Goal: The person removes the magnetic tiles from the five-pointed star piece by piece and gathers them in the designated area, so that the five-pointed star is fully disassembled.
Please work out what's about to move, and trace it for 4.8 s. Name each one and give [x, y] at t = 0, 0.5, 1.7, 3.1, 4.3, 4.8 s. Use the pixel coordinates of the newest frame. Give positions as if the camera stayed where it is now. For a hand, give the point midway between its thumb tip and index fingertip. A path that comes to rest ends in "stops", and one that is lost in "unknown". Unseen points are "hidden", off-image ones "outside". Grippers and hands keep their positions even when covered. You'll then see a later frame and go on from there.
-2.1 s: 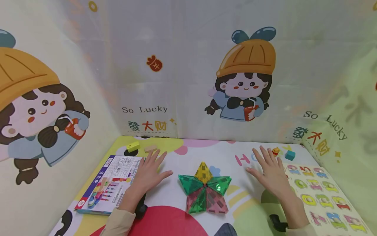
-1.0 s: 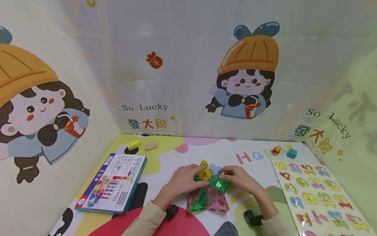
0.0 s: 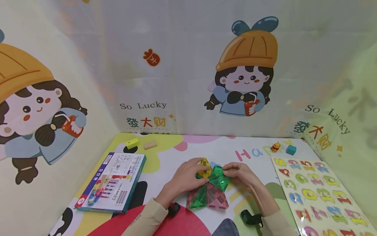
green right-triangle tile: [217, 172] [232, 157] [242, 152] stops
green right-triangle tile: [221, 182] [221, 182] [222, 184] [228, 171] [243, 162] [243, 162]
left hand: [210, 176] [213, 184] stops
right hand: [223, 172] [239, 157] [229, 178] [236, 172] [252, 160] [247, 160]

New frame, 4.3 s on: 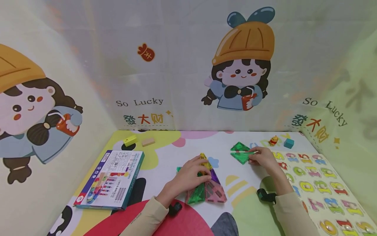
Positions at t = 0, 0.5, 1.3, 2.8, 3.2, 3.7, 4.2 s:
purple triangle tile: [214, 177] [214, 177] [211, 176] [226, 167] stops
left hand: [211, 180] [211, 180] [206, 177] [204, 169] [208, 181] stops
right hand: [250, 155] [245, 155] [214, 177] [233, 164] [217, 186] [218, 185] [220, 184]

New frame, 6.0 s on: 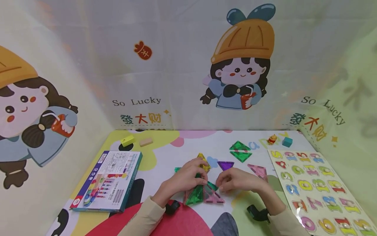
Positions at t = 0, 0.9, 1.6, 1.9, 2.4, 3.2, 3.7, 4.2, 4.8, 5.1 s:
pink right-triangle tile: [212, 196] [212, 194] [238, 178] [247, 178] stops
teal equilateral triangle tile: [211, 187] [211, 187] [211, 187] [211, 187] [211, 187] [210, 192] [219, 188] [224, 185] stops
left hand: [207, 186] [207, 181] [206, 183] [206, 183] [206, 183] [207, 184] [207, 185] [207, 176] [201, 164] [201, 163]
right hand: [221, 189] [217, 197] [244, 182] [252, 182] [228, 185] [216, 192] [226, 188] [229, 181] [218, 169] [205, 164]

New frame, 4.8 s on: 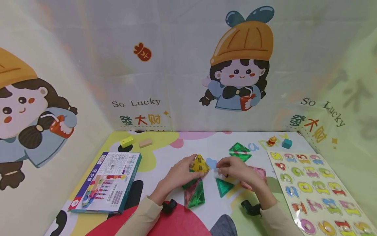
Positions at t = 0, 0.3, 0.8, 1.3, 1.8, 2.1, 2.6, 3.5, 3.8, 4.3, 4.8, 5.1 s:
yellow right-triangle tile: [203, 165] [203, 165] [203, 167] [203, 172] [206, 167] [212, 151] [208, 144] stops
yellow right-triangle tile: [196, 165] [196, 165] [195, 165] [196, 170] [196, 173] [196, 174] [196, 174] [196, 173] [197, 170] [195, 166] [205, 154] [205, 154]
left hand: [200, 165] [200, 165] [201, 164] [198, 167] [195, 168] [195, 168] [195, 169] [195, 170] stops
right hand: [217, 170] [204, 166] [203, 165] [202, 165] [204, 160] [209, 149] [209, 136] [194, 171] [196, 168] [199, 162] [204, 150] [204, 149]

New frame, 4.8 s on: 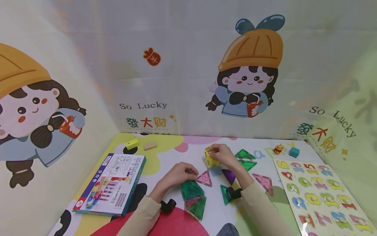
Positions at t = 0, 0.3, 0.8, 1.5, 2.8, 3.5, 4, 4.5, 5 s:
teal right-triangle tile: [192, 186] [192, 186] [192, 186] [192, 186] [192, 180] [185, 151] stops
pink right-triangle tile: [192, 202] [192, 202] [192, 202] [192, 202] [192, 202] [193, 208] stops
left hand: [198, 178] [197, 178] [196, 180] [194, 181] [193, 176] [181, 149] [180, 150] [184, 188] [182, 195]
right hand: [209, 155] [209, 153] [206, 172] [205, 183] [200, 187] [192, 196] [193, 197] [196, 201] [196, 200]

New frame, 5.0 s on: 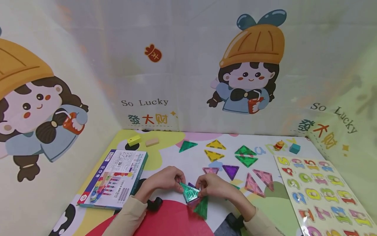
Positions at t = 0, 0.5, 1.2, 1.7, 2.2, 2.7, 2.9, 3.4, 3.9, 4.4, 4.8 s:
teal right-triangle tile: [189, 193] [190, 192] [189, 187] [189, 159] stops
purple triangle tile: [192, 186] [192, 186] [192, 186] [192, 186] [192, 186] [196, 192] [196, 191] [194, 192] [193, 193] [189, 191] [190, 192]
left hand: [183, 190] [183, 186] [180, 179] [180, 158] [183, 168] [191, 189] [193, 193] [192, 196] stops
right hand: [197, 195] [197, 196] [198, 197] [197, 198] [197, 198] [200, 202] [201, 204] [201, 205] [199, 209] [190, 218] [188, 213]

